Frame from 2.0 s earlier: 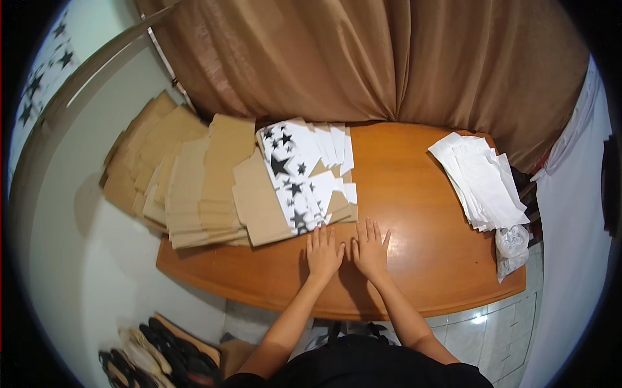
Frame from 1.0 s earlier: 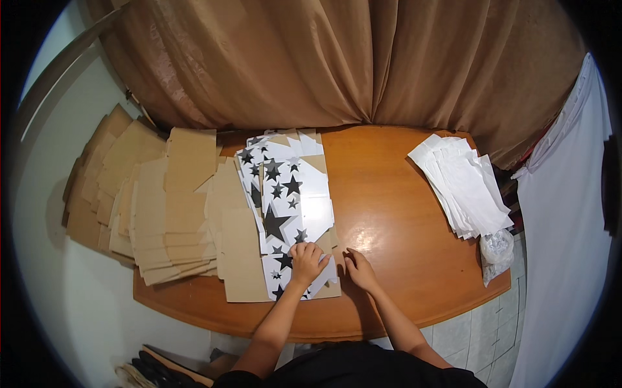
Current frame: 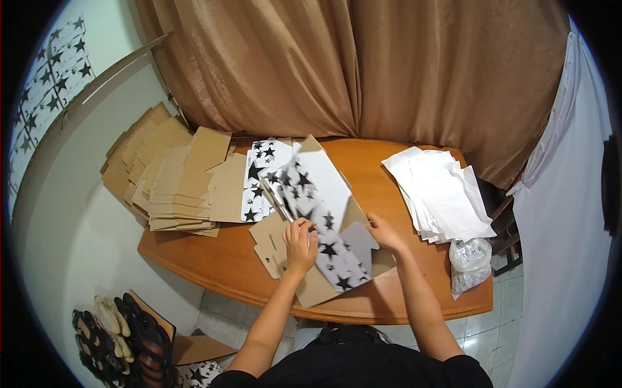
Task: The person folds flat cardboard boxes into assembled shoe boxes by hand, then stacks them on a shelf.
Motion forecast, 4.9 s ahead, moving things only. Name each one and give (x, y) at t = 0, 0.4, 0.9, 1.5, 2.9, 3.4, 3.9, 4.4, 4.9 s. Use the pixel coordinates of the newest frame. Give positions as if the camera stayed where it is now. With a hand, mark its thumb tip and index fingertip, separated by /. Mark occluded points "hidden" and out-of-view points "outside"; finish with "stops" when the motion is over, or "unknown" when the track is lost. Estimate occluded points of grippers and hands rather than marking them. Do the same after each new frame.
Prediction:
star-patterned cardboard shoe box: (319, 228) (332, 238) (333, 238) (319, 226) (333, 229) (326, 226) (344, 248) (366, 262) (381, 261)
flat star-patterned cardboard box blank: (292, 218) (297, 217) (299, 212) (295, 209) (294, 205) (290, 206) (297, 203) (298, 208) (298, 208)
left hand: (316, 235)/(313, 229) (302, 248)/(301, 239) (296, 234)/(307, 220) (280, 218)/(289, 201) (285, 211)/(283, 211) (286, 216)/(284, 216) (272, 197)/(272, 196) (321, 258)/(322, 248) (378, 281)/(364, 262)
right hand: (359, 227)/(360, 224) (385, 236)/(383, 236) (379, 247)/(384, 240) (381, 248)/(384, 244) (364, 230)/(372, 219) (317, 228)/(316, 223) (335, 256)/(334, 253) (402, 251)/(414, 247) (421, 247)/(418, 247)

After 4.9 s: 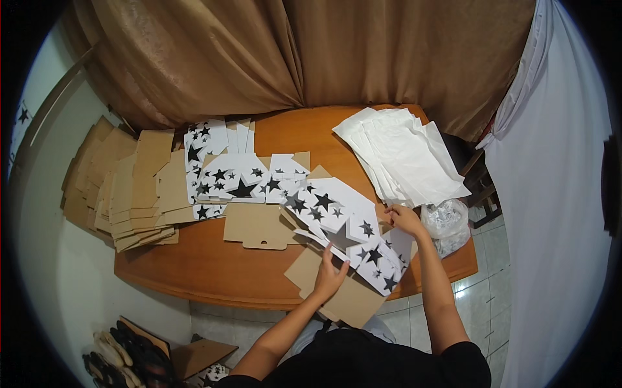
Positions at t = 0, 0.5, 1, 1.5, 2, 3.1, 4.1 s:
star-patterned cardboard shoe box: (345, 242) (359, 234) (359, 219) (343, 200) (329, 210) (326, 225) (325, 238)
left hand: (347, 262)/(329, 243) (354, 240)/(323, 223) (354, 241)/(313, 212) (303, 213)/(277, 191) (301, 216)/(279, 206) (303, 258)/(300, 250) (330, 290)/(314, 261)
right hand: (389, 217)/(387, 216) (401, 212)/(396, 204) (389, 211)/(384, 204) (382, 202)/(378, 195) (359, 212)/(366, 201) (362, 216)/(363, 206) (334, 234)/(335, 202)

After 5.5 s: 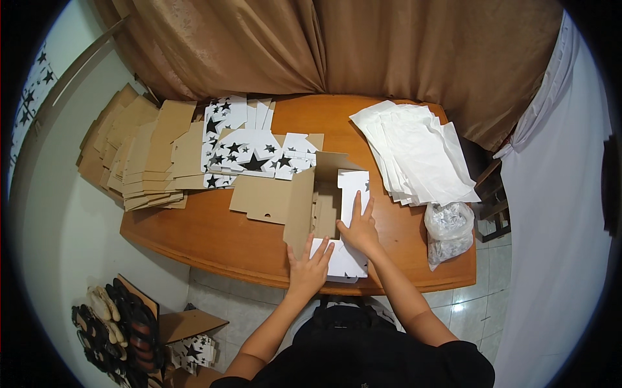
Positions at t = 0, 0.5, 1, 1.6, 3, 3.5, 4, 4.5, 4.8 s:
star-patterned cardboard shoe box: (332, 219) (333, 219) (331, 218) (339, 222) (342, 222) (341, 222) (350, 209) (358, 181) (368, 193)
left hand: (326, 262)/(328, 244) (340, 265)/(327, 243) (348, 247)/(336, 216) (335, 193)/(342, 187) (335, 234)/(314, 207) (335, 234)/(309, 207) (329, 200)/(317, 192) (322, 188)/(321, 168) (343, 244)/(342, 215)
right hand: (338, 225)/(360, 192) (337, 227)/(357, 194) (335, 224)/(360, 193) (339, 223)/(360, 196) (360, 215)/(377, 197) (362, 215)/(377, 200) (368, 204)/(377, 188) (387, 200)/(391, 186) (400, 217)/(396, 209)

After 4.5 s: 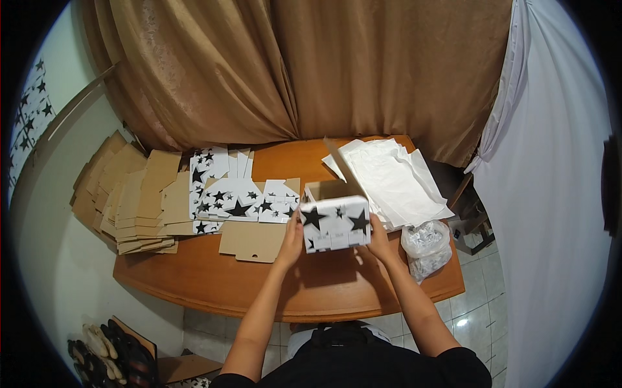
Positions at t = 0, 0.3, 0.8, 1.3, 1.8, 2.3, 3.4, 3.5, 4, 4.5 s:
star-patterned cardboard shoe box: (335, 215) (347, 226) (359, 223) (353, 248) (329, 262) (328, 263) (321, 261) (322, 261) (319, 257) (325, 258)
left hand: (304, 224)/(302, 207) (328, 273)/(325, 248) (353, 278)/(352, 261) (306, 271)/(308, 263) (292, 306)/(295, 302) (296, 310)/(297, 307) (295, 308)/(293, 302) (293, 309)/(293, 303) (270, 295)/(273, 293) (284, 302)/(284, 298)
right hand: (364, 230)/(367, 216) (379, 244)/(375, 237) (356, 249)/(361, 223) (388, 228)/(384, 222) (316, 254)/(304, 242) (306, 296)/(291, 285) (349, 304)/(339, 291) (348, 303)/(339, 290) (286, 269)/(280, 259) (281, 273)/(285, 269)

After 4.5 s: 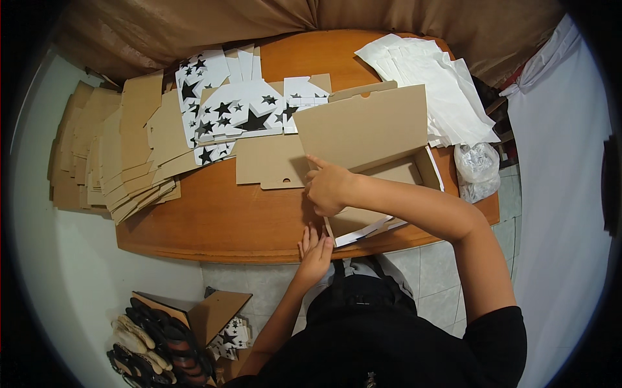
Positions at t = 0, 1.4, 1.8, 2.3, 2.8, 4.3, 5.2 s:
star-patterned cardboard shoe box: (374, 179) (370, 188) (367, 188) (364, 173) (381, 165) (404, 160) (404, 160)
white tissue paper sheet: (437, 89) (437, 89) (437, 89) (437, 89) (442, 95) (391, 179) (380, 192)
left hand: (331, 241)/(324, 231) (446, 224)/(442, 213) (437, 218)/(432, 212) (438, 195)/(430, 194) (451, 158)/(441, 141) (355, 249)/(352, 240) (373, 223)/(369, 179)
right hand: (323, 206)/(325, 198) (442, 187)/(435, 178) (434, 179)/(427, 176) (443, 156)/(440, 142) (471, 131)/(466, 128) (459, 179)/(448, 176) (398, 212)/(374, 183)

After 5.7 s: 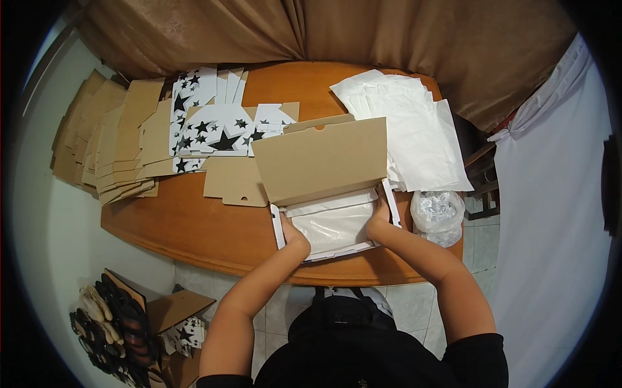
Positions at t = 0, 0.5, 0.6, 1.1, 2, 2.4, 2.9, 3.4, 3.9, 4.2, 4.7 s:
star-patterned cardboard shoe box: (330, 204) (330, 204) (330, 204) (376, 214) (369, 214) (362, 213) (369, 216) (374, 229) (377, 224) (373, 223) (370, 222)
white tissue paper sheet: (330, 225) (350, 228) (351, 227) (366, 233) (361, 233) (356, 233) (356, 233) hidden hidden hidden hidden
left hand: (287, 243)/(288, 218) (307, 242)/(302, 217) (306, 239)/(305, 215) (332, 225)/(328, 215) (310, 244)/(298, 227) (309, 245)/(298, 232) (302, 233)/(293, 219) (325, 239)/(337, 226) stops
right hand: (358, 240)/(356, 204) (381, 238)/(383, 214) (385, 236)/(387, 213) (426, 202)/(423, 195) (350, 250)/(338, 230) (380, 245)/(383, 230) (384, 155)/(385, 136) (375, 266)/(371, 260) (354, 278)/(353, 267) (369, 275)/(368, 260) (381, 256)/(377, 239)

